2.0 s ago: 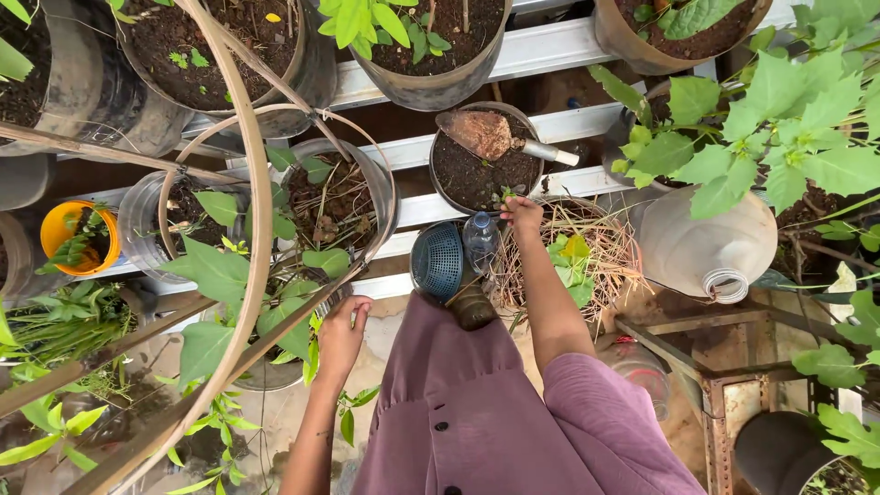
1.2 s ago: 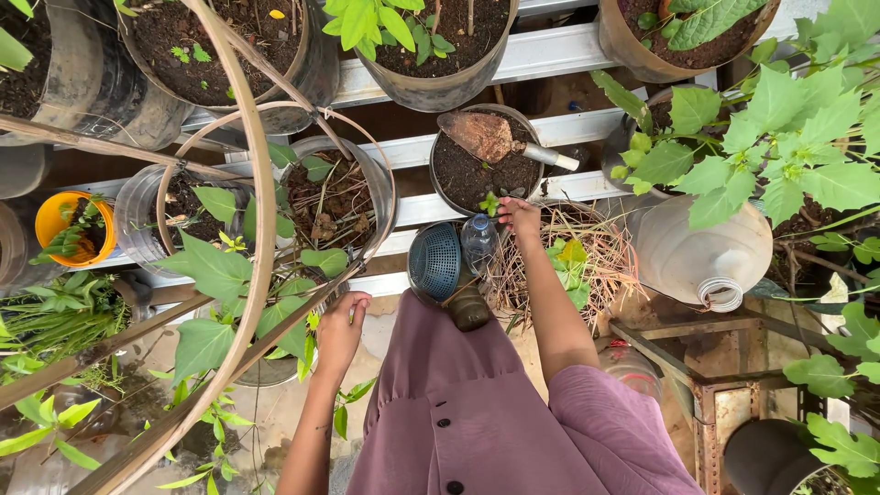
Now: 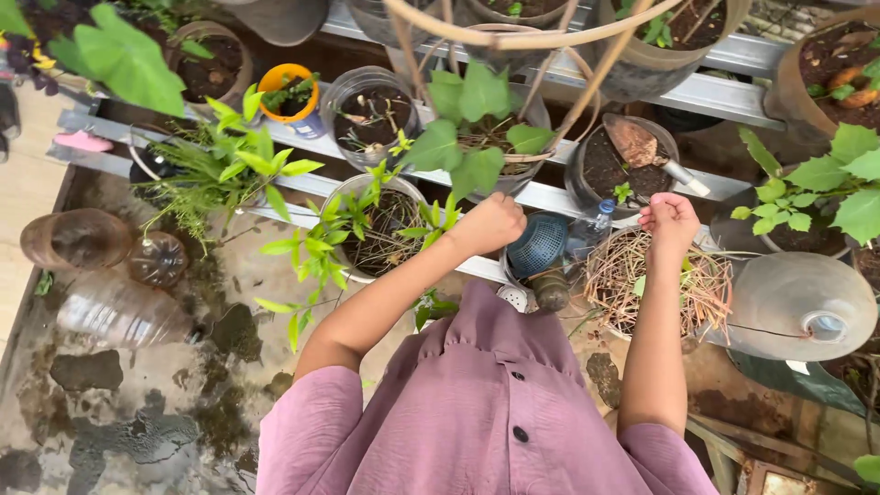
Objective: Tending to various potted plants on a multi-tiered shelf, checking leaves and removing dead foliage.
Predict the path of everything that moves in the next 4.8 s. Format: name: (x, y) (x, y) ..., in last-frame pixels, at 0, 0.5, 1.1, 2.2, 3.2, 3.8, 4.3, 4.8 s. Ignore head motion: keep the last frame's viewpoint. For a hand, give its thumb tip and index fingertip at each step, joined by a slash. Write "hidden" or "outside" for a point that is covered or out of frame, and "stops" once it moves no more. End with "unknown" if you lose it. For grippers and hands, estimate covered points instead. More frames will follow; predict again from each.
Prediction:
left hand: (511, 226)/(507, 224) (474, 264)/(464, 257) (346, 257)/(341, 258) (256, 421)/(265, 411) (131, 406)/(142, 399) (17, 360)/(30, 354) (8, 339)/(18, 333) outside
right hand: (657, 193)/(655, 194) (607, 207)/(609, 207) (609, 276)/(606, 274) (567, 373)/(563, 370) (411, 313)/(409, 311) (273, 265)/(274, 264) (276, 258)/(277, 255) (236, 181)/(239, 179)

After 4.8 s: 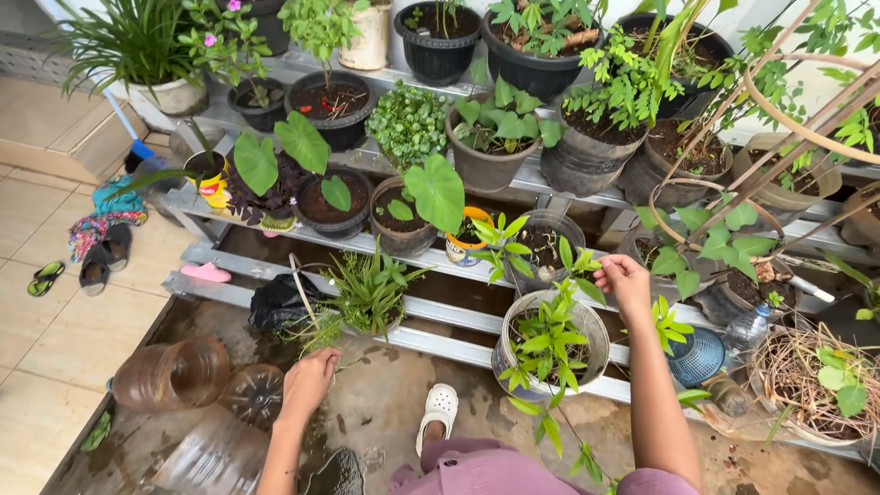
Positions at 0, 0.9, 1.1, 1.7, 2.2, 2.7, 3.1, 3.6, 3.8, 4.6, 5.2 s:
left hand: (334, 354)/(337, 349) (425, 207)/(426, 209) (457, 172)/(459, 174) (539, 135)/(543, 134) (549, 133)/(559, 131) (486, 100)/(501, 85) (443, 86)/(455, 69) (449, 58)/(469, 47) (469, 50)/(474, 44) (457, 54)/(461, 44) (459, 71)/(463, 63)
right hand: (603, 256)/(599, 256) (581, 170)/(576, 171) (610, 159)/(605, 160) (610, 134)/(605, 134) (582, 143)/(578, 143) (530, 128)/(526, 130) (479, 103)/(476, 104) (472, 87)/(469, 84) (476, 83)/(473, 83) (474, 90)/(480, 91) (467, 82)/(471, 83)

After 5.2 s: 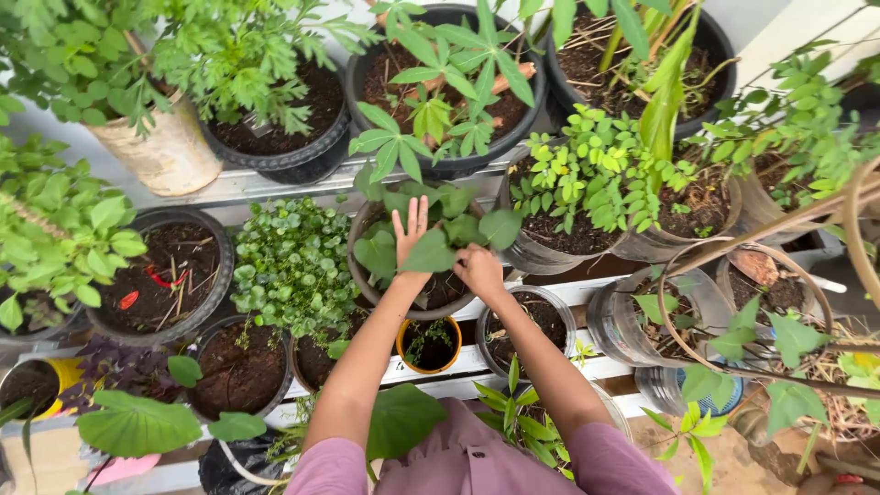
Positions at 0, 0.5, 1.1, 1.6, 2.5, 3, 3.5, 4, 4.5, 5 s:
small yellowed leaf with stem: hidden (505, 278) (611, 382) outside (809, 477) (872, 422) hidden hidden hidden hidden
left hand: (435, 242)/(436, 222) (414, 253)/(441, 231) (521, 294)/(534, 287) (606, 417)/(628, 419) (714, 435)/(723, 431) (628, 390)/(643, 385) (637, 382)/(647, 377) (636, 392)/(646, 386) (590, 357)/(601, 350) (551, 340)/(560, 331)
right hand: (455, 265)/(460, 261) (521, 300)/(521, 298) (649, 397)/(652, 394) outside (840, 490)/(834, 487) outside (820, 461)/(814, 448) outside outside/(802, 486) (739, 454)/(726, 436)

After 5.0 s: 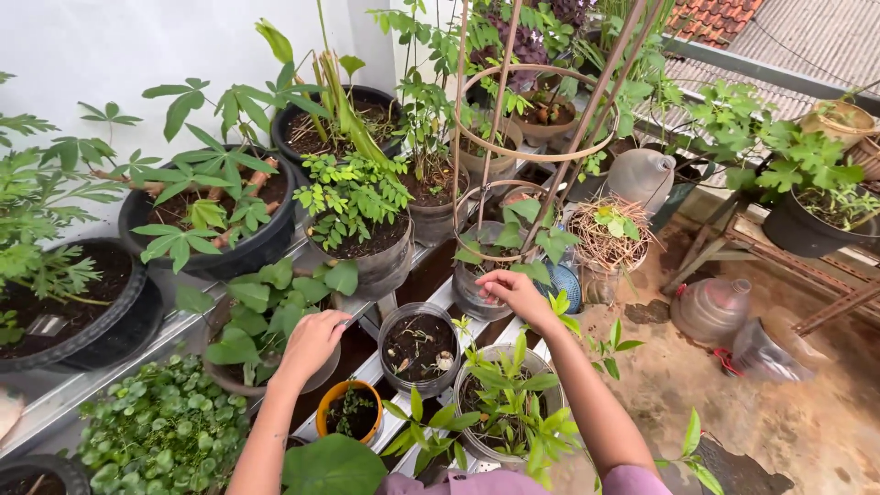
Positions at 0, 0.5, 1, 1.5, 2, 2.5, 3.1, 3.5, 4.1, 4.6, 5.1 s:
left hand: (342, 327)/(347, 318) (322, 333)/(326, 323) (320, 308)/(323, 302) (337, 290)/(325, 298) (347, 277)/(338, 290) (330, 291)/(333, 282) (373, 189)/(373, 178) (370, 147)/(359, 132) (291, 150)/(283, 138) (292, 155)/(284, 141) (295, 158)/(290, 148)
right hand: (486, 285)/(477, 283) (459, 281)/(449, 279) (412, 279)/(403, 279) (400, 262)/(391, 263) (400, 252)/(392, 254) (416, 243)/(409, 245) (415, 237)/(416, 241) (403, 232)/(401, 234) (346, 112)/(341, 106) (324, 111)/(324, 89) (326, 112)/(324, 108)

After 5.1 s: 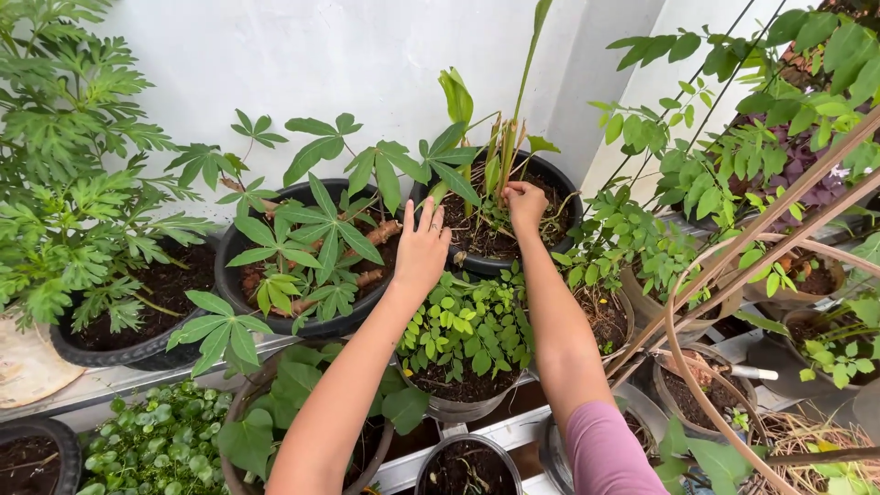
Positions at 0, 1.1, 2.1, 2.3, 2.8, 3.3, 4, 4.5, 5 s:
dry brown leaf stalk: hidden (525, 166) (525, 166) (520, 160) (520, 162) (524, 163) (545, 182) (540, 175) (529, 174)
left hand: (438, 246)/(439, 229) (450, 265)/(458, 244) (455, 267)/(454, 271) (455, 265)/(453, 270) (450, 267)/(448, 271) (448, 270)/(447, 274) (449, 265)/(446, 271) stops
right hand: (507, 188)/(508, 182) (518, 196)/(516, 196) (496, 182)/(501, 176) (505, 174)/(507, 175) (503, 173)/(500, 175) (515, 175)/(510, 178) (535, 194)/(533, 194) (531, 183)/(528, 185) (524, 191)/(518, 193)

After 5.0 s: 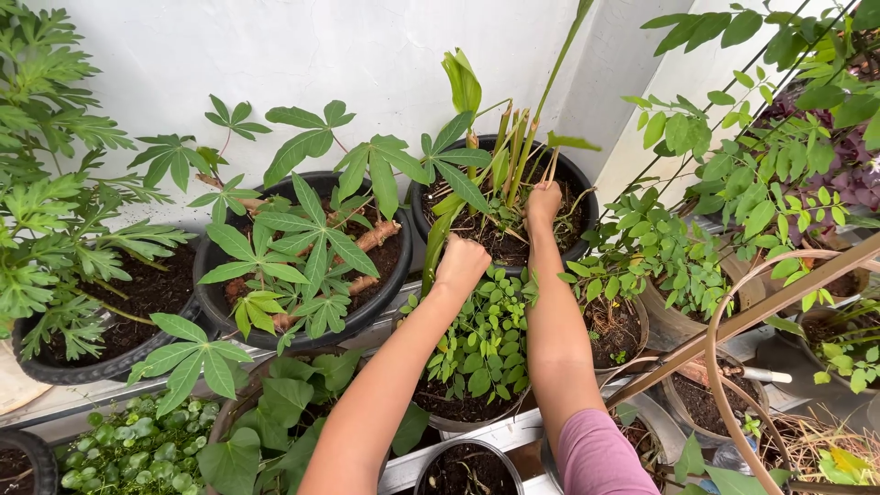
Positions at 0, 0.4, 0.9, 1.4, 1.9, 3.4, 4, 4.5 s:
dry brown leaf stalk: (551, 166) (552, 180) (579, 195) (587, 241) (657, 423) outside outside outside
left hand: (469, 262)/(466, 265) (466, 262)/(464, 267) (466, 265)/(463, 269) (466, 265)/(463, 272) (478, 314)/(497, 305) outside outside outside
right hand: (544, 184)/(537, 186) (545, 198)/(539, 203) (561, 210)/(556, 214) (555, 248)/(540, 255) (599, 433)/(589, 433) outside outside outside

